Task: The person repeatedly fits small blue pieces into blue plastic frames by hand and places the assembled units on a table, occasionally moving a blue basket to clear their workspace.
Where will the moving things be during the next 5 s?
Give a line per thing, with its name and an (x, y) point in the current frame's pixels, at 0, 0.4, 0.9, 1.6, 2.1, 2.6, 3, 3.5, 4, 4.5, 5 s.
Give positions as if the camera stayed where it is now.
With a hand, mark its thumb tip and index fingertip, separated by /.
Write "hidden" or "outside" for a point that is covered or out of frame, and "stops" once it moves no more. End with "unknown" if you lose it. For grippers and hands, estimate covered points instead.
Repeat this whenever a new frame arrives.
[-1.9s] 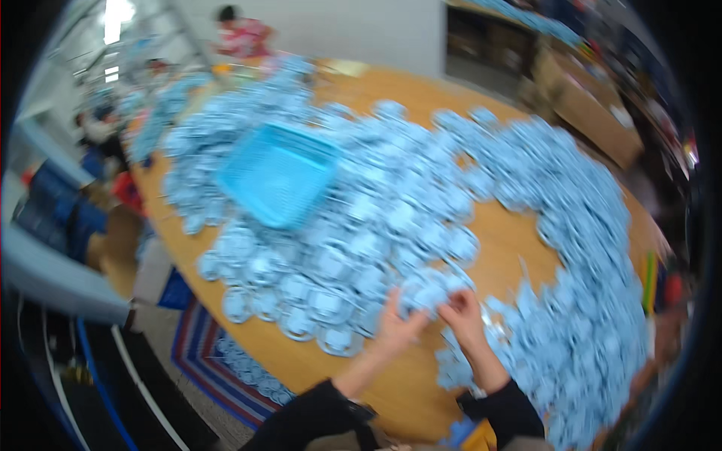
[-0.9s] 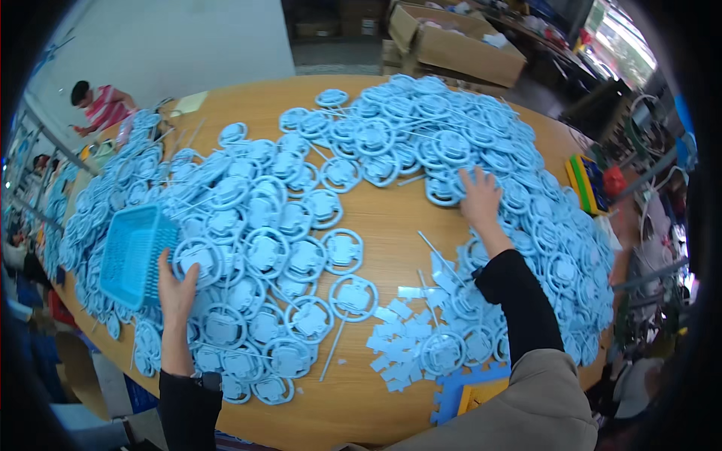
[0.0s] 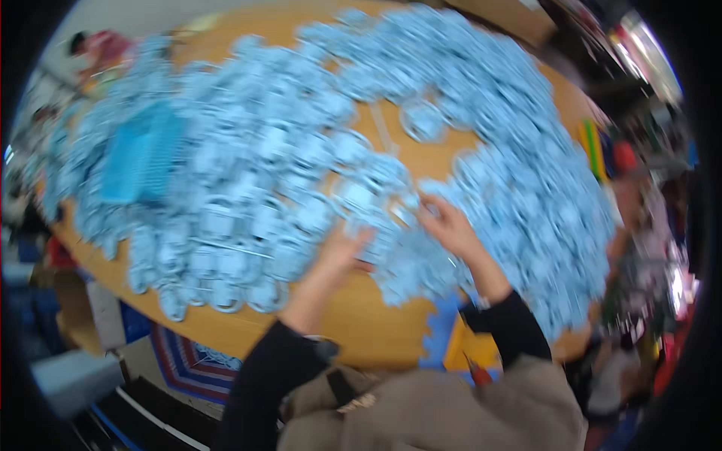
light blue plastic wheel frame: (404, 210) (326, 279) (340, 246) (335, 236) (231, 165) hidden hidden hidden hidden hidden hidden
light blue plastic wheel frame: hidden (484, 180) (484, 180) (484, 180) (485, 181) (383, 246) (302, 289) (286, 284) (306, 278) (306, 253) (315, 256)
left hand: (371, 229)/(369, 225) (294, 282)/(320, 260) (333, 251)/(331, 231) (332, 239)/(328, 224) (224, 182)/(217, 175) (391, 256)/(359, 198) (283, 265)/(331, 251) (297, 276)/(300, 247) (321, 270)/(318, 246) (313, 260)/(302, 239) (318, 268)/(304, 243)
right hand: (422, 216)/(422, 198) (419, 239)/(420, 225) (421, 214)/(422, 207) (344, 235)/(349, 219) (457, 189)/(453, 182) (376, 185)/(373, 188) (410, 244)/(403, 235) (325, 272)/(317, 266) (331, 271)/(323, 261) (338, 256)/(337, 243) (340, 254)/(334, 240)

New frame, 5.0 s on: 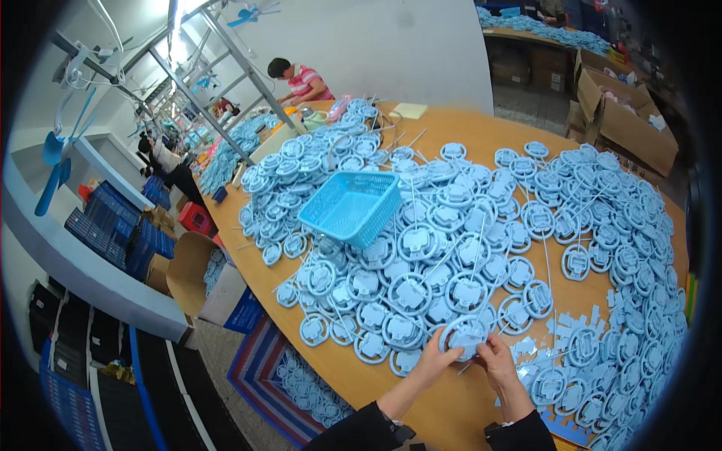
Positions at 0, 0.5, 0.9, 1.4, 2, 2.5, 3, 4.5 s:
light blue plastic wheel frame: (464, 338) (470, 318) (466, 325) (429, 238) (429, 238) (429, 238) hidden hidden
light blue plastic wheel frame: (538, 299) (538, 299) (538, 299) (538, 299) (537, 305) (428, 380) (381, 390) (408, 255)
left hand: (460, 349)/(456, 327) (463, 333)/(462, 308) (465, 338)/(462, 313) (490, 303)/(491, 271) (537, 319)/(533, 294) (430, 383)/(422, 359) (383, 389)/(385, 376) (406, 244)/(407, 242)
right hand: (480, 344)/(478, 333) (479, 331)/(482, 314) (477, 338)/(482, 334) (566, 289)/(564, 293) (543, 299)/(542, 291) (433, 387)/(445, 362) (383, 400)/(401, 377) (417, 404)/(434, 389)

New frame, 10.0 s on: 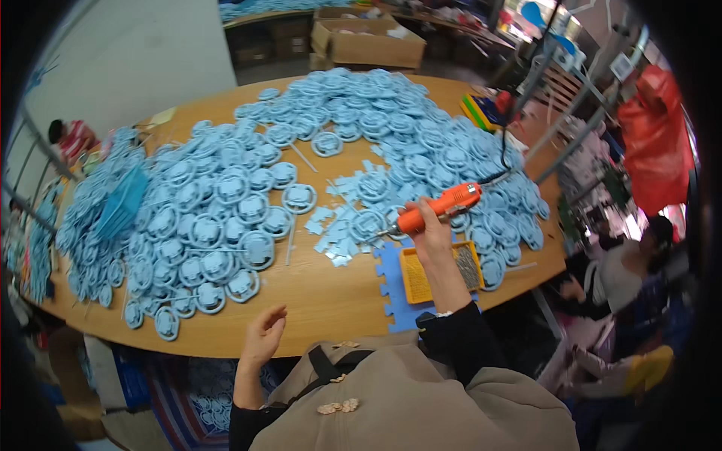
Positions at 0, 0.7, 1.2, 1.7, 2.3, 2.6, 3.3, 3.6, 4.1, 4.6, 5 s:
orange electric screwdriver: (440, 207) (494, 235) (533, 249) (487, 256) hidden hidden hidden hidden hidden hidden hidden
yellow tray of screws: (440, 272) (438, 286) (448, 283) stops
left hand: (284, 320)/(284, 307) (428, 276)/(429, 258) (453, 287)/(454, 280) (391, 270)/(393, 262) unknown
right hand: (420, 204)/(422, 198) (464, 242)/(468, 236) (509, 264)/(514, 257) (456, 275)/(467, 251) (656, 141)/(665, 126) unknown

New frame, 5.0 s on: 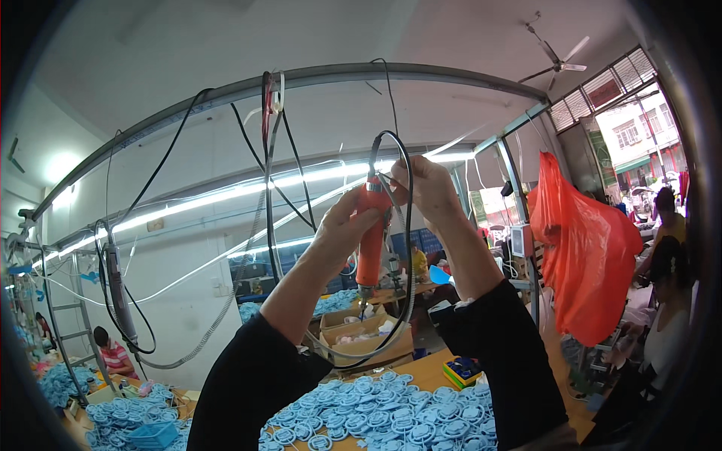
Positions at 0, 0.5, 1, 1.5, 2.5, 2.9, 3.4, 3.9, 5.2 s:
orange electric screwdriver: (371, 235) (401, 255) (217, 406) hidden hidden hidden hidden hidden hidden
left hand: (378, 212)/(378, 193) (388, 221)/(389, 217) outside/(221, 444) outside outside outside outside outside outside
right hand: (393, 166)/(392, 169) (407, 200)/(403, 201) outside outside outside outside outside outside outside

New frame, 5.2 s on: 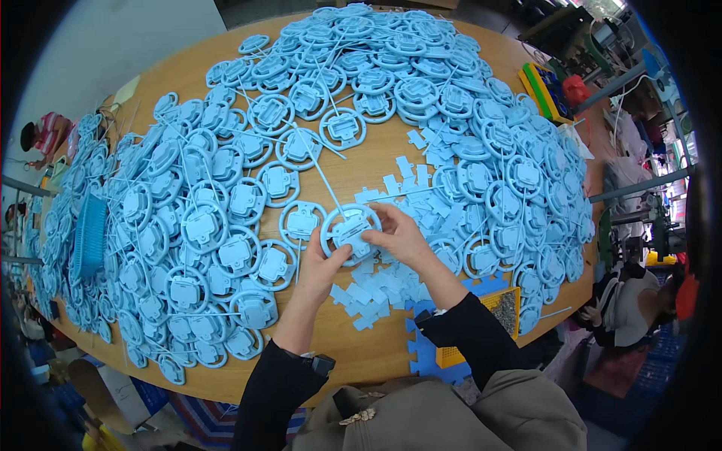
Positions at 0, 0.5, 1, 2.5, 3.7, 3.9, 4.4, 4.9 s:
light blue plastic wheel frame: (351, 233) (246, 213) (212, 221) hidden hidden hidden hidden hidden
light blue plastic wheel frame: (343, 129) (343, 129) (354, 200) (321, 268) (312, 273) (294, 279) (252, 291) (242, 286)
left hand: (345, 245)/(337, 225) (243, 228)/(228, 211) (277, 250)/(257, 228) (320, 266)/(316, 244) (309, 265)/(311, 246) (294, 277)/(293, 253) (249, 315)/(234, 273) (237, 306)/(224, 269)
right hand: (362, 232)/(366, 212) (316, 173)/(325, 146) (345, 217)/(351, 183) (391, 231)/(389, 214) (320, 286)/(314, 270) (307, 292)/(296, 278) (284, 288)/(283, 254) (269, 283)/(269, 254)

